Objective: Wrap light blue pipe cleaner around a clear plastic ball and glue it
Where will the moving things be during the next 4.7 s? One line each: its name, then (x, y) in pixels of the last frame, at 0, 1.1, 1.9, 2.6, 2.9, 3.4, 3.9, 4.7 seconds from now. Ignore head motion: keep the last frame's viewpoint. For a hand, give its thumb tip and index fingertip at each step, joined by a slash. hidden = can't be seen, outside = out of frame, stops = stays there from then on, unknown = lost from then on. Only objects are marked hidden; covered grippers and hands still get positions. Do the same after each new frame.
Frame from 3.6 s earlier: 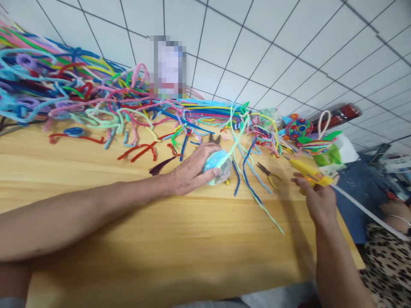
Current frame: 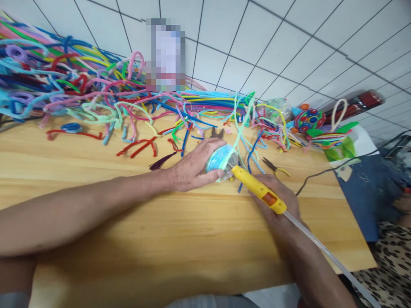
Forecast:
right hand: (252, 191)/(247, 184) (253, 191)/(250, 186) (252, 191)/(250, 187) (252, 190)/(250, 187) (252, 189)/(251, 187) (252, 190)/(251, 188) stops

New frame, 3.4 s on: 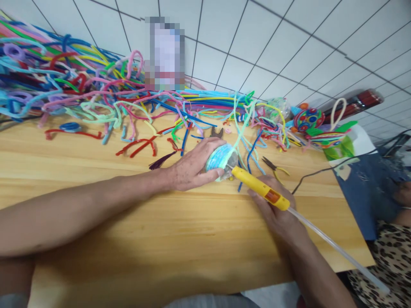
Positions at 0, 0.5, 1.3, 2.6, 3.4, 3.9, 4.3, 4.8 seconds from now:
yellow hot glue gun: (261, 188) (262, 186) (261, 188) (313, 174) (309, 172) stops
right hand: (251, 189)/(251, 187) (251, 188)/(251, 189) (250, 189)/(251, 190) (304, 191)/(314, 199) (236, 163)/(230, 155) (231, 161)/(228, 156) (229, 157)/(229, 153) (227, 156)/(229, 152)

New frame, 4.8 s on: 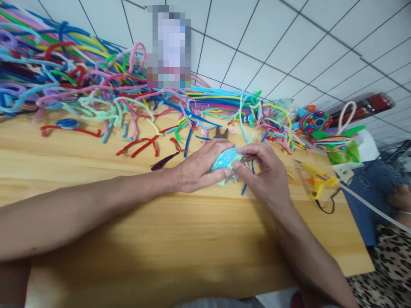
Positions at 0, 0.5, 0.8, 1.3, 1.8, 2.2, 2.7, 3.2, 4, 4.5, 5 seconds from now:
left hand: (229, 174)/(237, 153) (230, 173)/(236, 157) (230, 172)/(236, 153) (229, 171)/(236, 152) (230, 173)/(237, 152) (231, 172)/(236, 151) (229, 176)/(237, 151) (228, 178)/(237, 153) (226, 171)/(234, 151) (227, 166)/(232, 151) (226, 168)/(234, 153)
right hand: (234, 160)/(236, 155) (236, 159)/(236, 152) (236, 166)/(238, 156) (223, 179)/(233, 156) (225, 181)/(233, 157) (225, 181)/(233, 156) (224, 182)/(236, 157) (221, 182)/(233, 157) (221, 182)/(235, 159) (218, 183)/(232, 161) (220, 182)/(229, 165)

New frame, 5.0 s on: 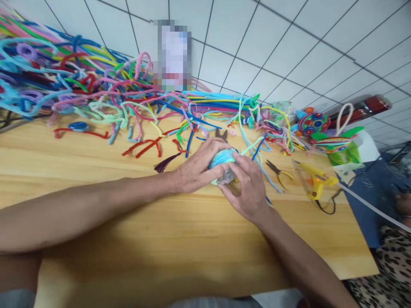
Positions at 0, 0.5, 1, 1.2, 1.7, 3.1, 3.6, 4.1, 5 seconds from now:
right hand: (220, 181)/(228, 164) (222, 179)/(237, 156) (222, 179)/(235, 156) (222, 179)/(233, 157) (225, 175)/(235, 155) (224, 176)/(236, 154) (224, 175)/(233, 155) (226, 173)/(232, 155) (223, 177)/(241, 156)

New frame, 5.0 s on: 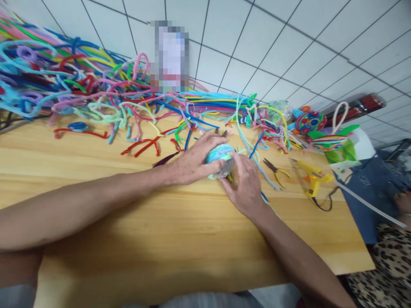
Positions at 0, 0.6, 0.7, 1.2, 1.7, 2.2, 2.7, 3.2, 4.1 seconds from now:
left hand: (222, 164)/(230, 146) (221, 164)/(228, 147) (221, 164)/(228, 147) (224, 169)/(229, 148) (225, 174)/(235, 153) (224, 175)/(235, 154) (222, 170)/(235, 155) (220, 177)/(235, 153) (219, 177)/(234, 150)
right hand: (221, 175)/(236, 154) (223, 178)/(234, 153) (223, 178)/(234, 153) (234, 171)/(230, 154) (237, 164)/(236, 163) (237, 163)/(237, 165) (237, 164)/(236, 166) (237, 164)/(235, 165) (243, 169)/(231, 167)

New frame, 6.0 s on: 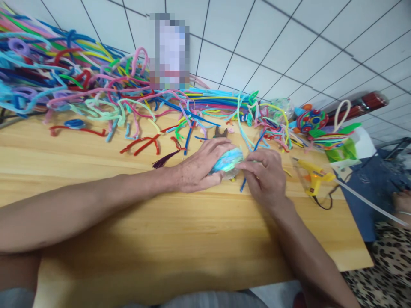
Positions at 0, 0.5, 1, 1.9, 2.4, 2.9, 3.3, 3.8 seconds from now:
clear plastic ball wrapped in blue and green pipe cleaners: (227, 163) (226, 162) (226, 160) (223, 160) (223, 162) (223, 160) (223, 156) (224, 155)
yellow hot glue gun: (316, 176) (316, 176) (316, 176) (316, 176) (316, 176) (316, 173) (291, 173) (265, 178)
left hand: (220, 176)/(240, 152) (222, 174)/(238, 149) (223, 172)/(236, 148) (227, 164)/(229, 146) (225, 161)/(232, 154) (222, 173)/(233, 155) (223, 172)/(234, 142) (224, 173)/(234, 143)
right hand: (244, 165)/(236, 166) (240, 171)/(234, 164) (233, 173)/(232, 162) (227, 175)/(229, 158) (272, 195)/(275, 186) (301, 179)/(308, 186) (274, 182)/(274, 177) (262, 176)/(256, 165)

